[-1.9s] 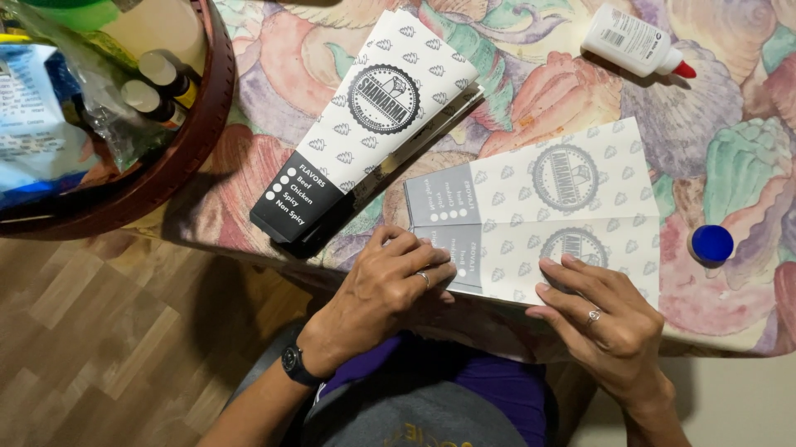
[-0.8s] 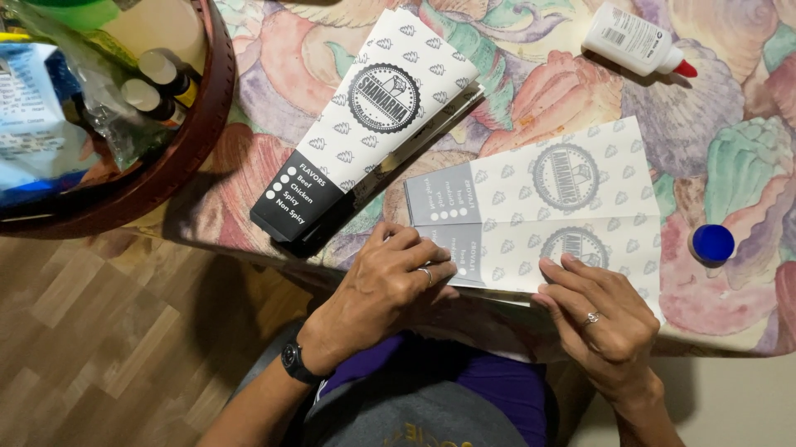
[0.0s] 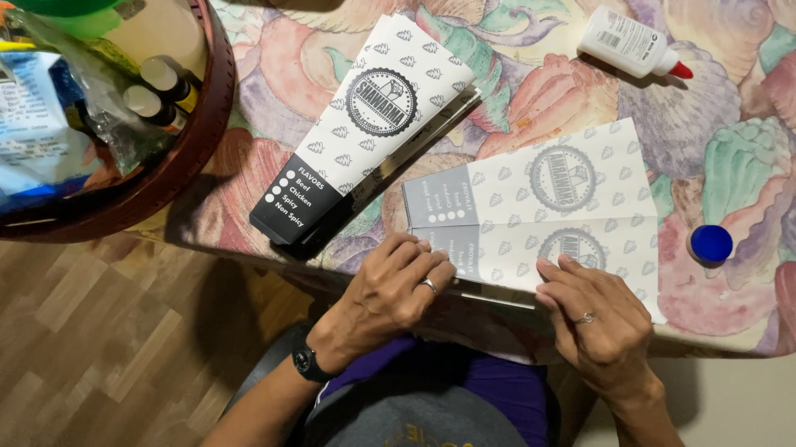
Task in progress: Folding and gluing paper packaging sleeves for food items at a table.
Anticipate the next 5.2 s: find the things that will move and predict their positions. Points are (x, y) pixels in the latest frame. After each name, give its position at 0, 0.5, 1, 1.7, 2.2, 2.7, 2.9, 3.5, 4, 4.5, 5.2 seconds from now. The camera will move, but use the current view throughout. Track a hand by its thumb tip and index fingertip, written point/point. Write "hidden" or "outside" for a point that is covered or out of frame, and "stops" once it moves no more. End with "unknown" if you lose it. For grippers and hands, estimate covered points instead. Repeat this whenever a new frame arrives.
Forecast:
left hand: (445, 256)/(444, 268) (451, 259)/(444, 270) (452, 269)/(446, 272) (428, 278)/(421, 269) (429, 262)/(419, 268) (431, 256)/(413, 269) (431, 257)/(414, 270) (448, 280)/(459, 267) (451, 299)/(477, 278) (441, 290)/(490, 279) (447, 287)/(538, 286)
right hand: (538, 289)/(543, 287) (551, 290)/(540, 286) (485, 290)/(491, 282) (490, 292)/(488, 280) (486, 278)/(491, 276) (485, 271)/(493, 277) (486, 274)/(495, 280) (485, 270)/(493, 276) (522, 286)/(528, 282) (526, 278)/(541, 283) (540, 288)/(563, 289)

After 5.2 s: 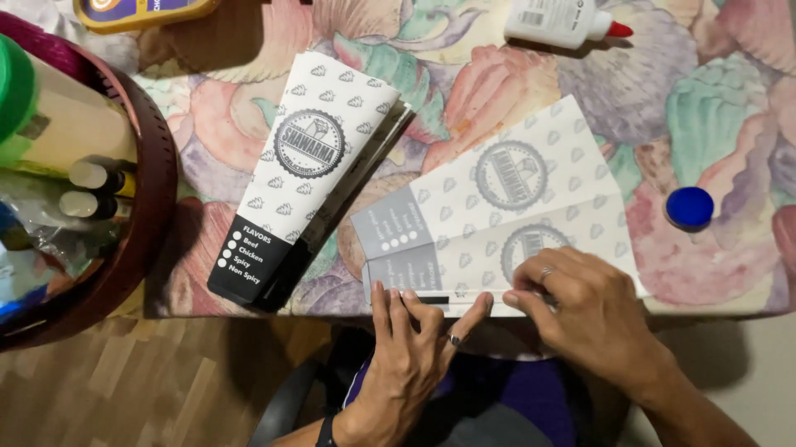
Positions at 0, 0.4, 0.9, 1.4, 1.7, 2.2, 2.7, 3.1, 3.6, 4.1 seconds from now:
unfolded printed paper sleeve: (500, 223) (504, 217) (505, 216) (504, 214) (507, 215) (502, 220) (497, 217) (496, 221) (476, 232) (465, 243)
blue bottle cap: (689, 206) (689, 206) (689, 206) (689, 206) (689, 206) (603, 251) (510, 299) (514, 297) (481, 299) (452, 306)
left hand: (410, 311)/(494, 297) (405, 302)/(513, 300) (412, 303)/(518, 293) (408, 299)/(516, 294) (405, 300)/(516, 295) (409, 309)/(506, 296) (430, 315)/(505, 294) (438, 319)/(503, 290) (426, 318)/(445, 295) (432, 327)/(436, 309)
right hand: (509, 291)/(531, 289) (536, 296)/(551, 292) (558, 289)/(582, 291) (580, 286)/(609, 269) (653, 267)/(656, 261) (538, 317)/(538, 300) (519, 320)/(523, 303) (521, 317)/(520, 299) (487, 317)/(484, 299) (459, 317)/(444, 280)

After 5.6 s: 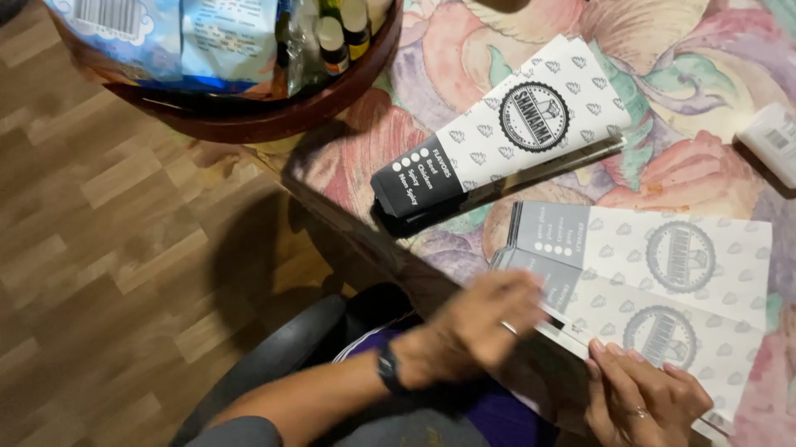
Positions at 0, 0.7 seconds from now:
left hand: (545, 320)/(536, 314) (528, 292)/(521, 298)

